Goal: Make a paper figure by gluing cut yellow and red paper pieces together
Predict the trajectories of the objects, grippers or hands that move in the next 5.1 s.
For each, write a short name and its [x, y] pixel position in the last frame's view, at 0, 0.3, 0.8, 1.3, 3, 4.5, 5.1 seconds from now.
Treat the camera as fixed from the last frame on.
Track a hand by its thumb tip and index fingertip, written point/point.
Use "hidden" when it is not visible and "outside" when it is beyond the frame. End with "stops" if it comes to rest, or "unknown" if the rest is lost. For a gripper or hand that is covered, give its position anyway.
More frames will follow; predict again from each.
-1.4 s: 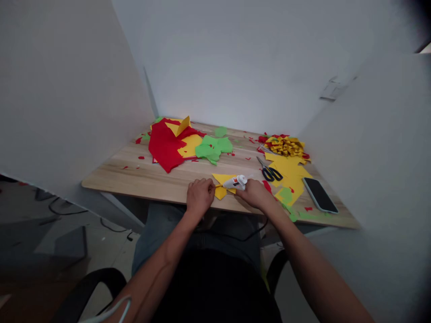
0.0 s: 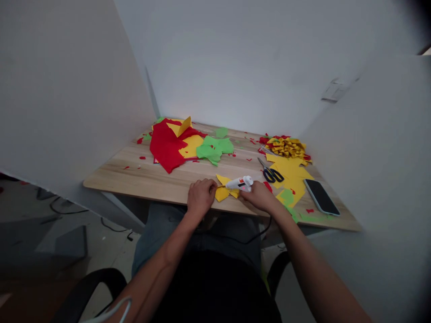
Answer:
white hot glue gun: [240, 184] [253, 181] [253, 183] [245, 177] [238, 179] [234, 181] [239, 174]
folded yellow paper figure: [225, 188] [226, 187] [225, 187] [217, 179] stops
right hand: [242, 192]/[245, 193] [250, 190]/[247, 195] [247, 191]/[246, 197] [240, 185]/[240, 190] [238, 182]/[237, 182] [237, 182]/[238, 184] [237, 177]/[237, 179]

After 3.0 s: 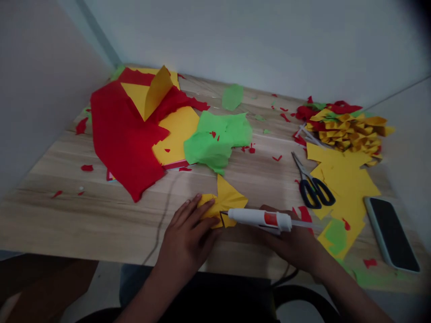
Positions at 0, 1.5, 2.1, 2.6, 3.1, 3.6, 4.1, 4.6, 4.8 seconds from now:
white hot glue gun: [260, 219] [253, 219] [264, 210] [272, 187] [270, 191] [268, 192] [269, 192] [264, 224] [259, 225]
folded yellow paper figure: [222, 203] [222, 204] [222, 204] [227, 201] [227, 199] [225, 198] [214, 198] stops
left hand: [215, 228]/[218, 224] [208, 223]/[216, 221] [214, 228]/[217, 221] [211, 210]/[216, 207] [212, 217]/[219, 207] [208, 216]/[215, 204] [212, 227]/[214, 213] [214, 225]/[219, 211] [212, 225]/[219, 211]
right hand: [261, 228]/[260, 231] [258, 226]/[260, 232] [260, 217]/[260, 222] [257, 195]/[260, 204] [257, 198]/[256, 199] [257, 197]/[256, 200] [256, 198]/[256, 198] [261, 231]/[264, 236] [258, 232]/[258, 237]

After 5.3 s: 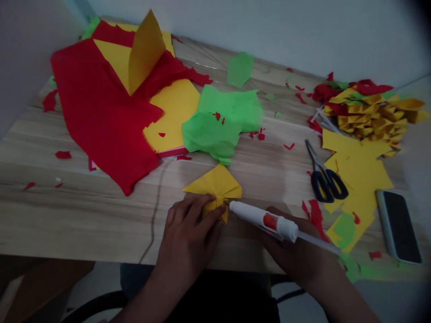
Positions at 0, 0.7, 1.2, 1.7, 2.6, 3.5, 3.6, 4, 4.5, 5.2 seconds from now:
white hot glue gun: [263, 221] [264, 225] [295, 218] [293, 215] [313, 225] [296, 221] [296, 220] [294, 211] [275, 228] [276, 220]
folded yellow paper figure: [217, 190] [217, 190] [218, 189] [219, 189] [223, 193] [214, 199] [219, 203] [223, 202] [232, 213] [232, 211]
left hand: [215, 220]/[224, 208] [215, 217]/[221, 212] [216, 217]/[229, 195] [222, 216]/[230, 202] [218, 218]/[229, 204] [217, 224]/[225, 209] [221, 230]/[229, 213] [222, 226]/[235, 212] [230, 207]/[230, 194] [225, 202]/[230, 196]
right hand: [267, 228]/[266, 233] [267, 232]/[267, 236] [281, 223]/[280, 223] [282, 220]/[279, 220] [297, 226]/[291, 230] [282, 224]/[280, 228] [284, 224]/[281, 229] [286, 218]/[284, 223] [279, 238]/[281, 243] [275, 227]/[277, 232]

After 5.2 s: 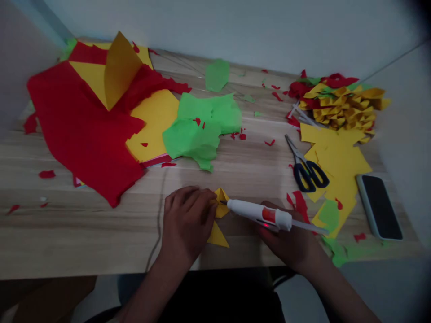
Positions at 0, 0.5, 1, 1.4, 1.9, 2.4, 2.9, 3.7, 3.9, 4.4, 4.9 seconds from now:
white hot glue gun: [260, 214] [258, 214] [268, 209] [252, 204] [263, 195] [249, 196] [248, 198] [249, 194] [251, 193] [252, 191] [257, 188]
right hand: [260, 222]/[261, 226] [264, 219]/[259, 220] [261, 217]/[259, 220] [256, 212]/[252, 212] [265, 203]/[265, 207] [255, 206]/[247, 206] [256, 206]/[247, 206] [258, 205]/[252, 206] [258, 204]/[254, 205] [259, 200]/[257, 204] [261, 198]/[260, 201]

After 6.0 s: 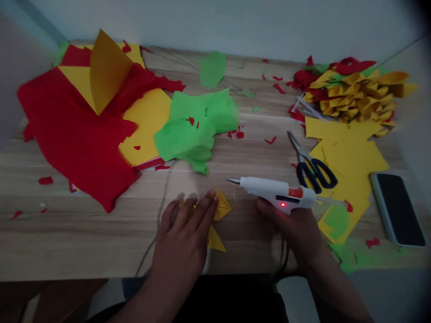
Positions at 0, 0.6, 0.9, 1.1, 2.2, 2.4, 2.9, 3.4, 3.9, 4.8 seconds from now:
white hot glue gun: [278, 193] [289, 206] [283, 218] [277, 223] [254, 215] [254, 214] [258, 214] [261, 212] [261, 203] [281, 187]
folded yellow paper figure: [218, 212] [223, 213] [220, 211] [216, 215] [214, 222] [214, 222] [215, 221] [217, 221] [218, 222] [210, 219]
left hand: [198, 225]/[218, 198] [217, 221]/[223, 211] [215, 219]/[221, 216] [213, 220]/[217, 224] [213, 219]/[211, 224] [212, 219]/[210, 225] [212, 219]/[211, 225] [214, 219]/[211, 226] [214, 220]/[214, 227] [218, 249]/[232, 227]
right hand: [259, 201]/[258, 211] [267, 217]/[266, 222] [268, 227]/[266, 222] [269, 232]/[270, 233] [263, 224]/[258, 226] [263, 223]/[256, 227] [265, 224]/[261, 229] [270, 221]/[267, 226] [273, 214]/[267, 214] [260, 199]/[265, 211]

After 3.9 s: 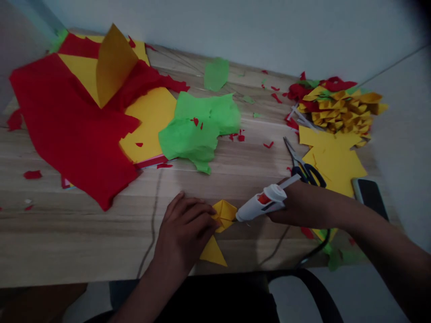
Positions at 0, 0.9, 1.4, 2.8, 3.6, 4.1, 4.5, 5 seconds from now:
white hot glue gun: [261, 204] [280, 188] [280, 188] [286, 192] [253, 215] stops
folded yellow paper figure: [220, 222] [212, 219] [214, 219] [222, 223] [224, 230] stops
left hand: [216, 219]/[216, 227] [220, 249]/[234, 227] [220, 243]/[233, 222] [213, 226]/[225, 219] [209, 203]/[207, 197] [207, 203]/[209, 201] stops
right hand: [273, 213]/[268, 214] [261, 199]/[265, 211] [263, 198]/[266, 210] [265, 199]/[263, 206] [257, 225]/[257, 228] [253, 222]/[254, 224] [255, 225]/[254, 227] [256, 225]/[255, 228]

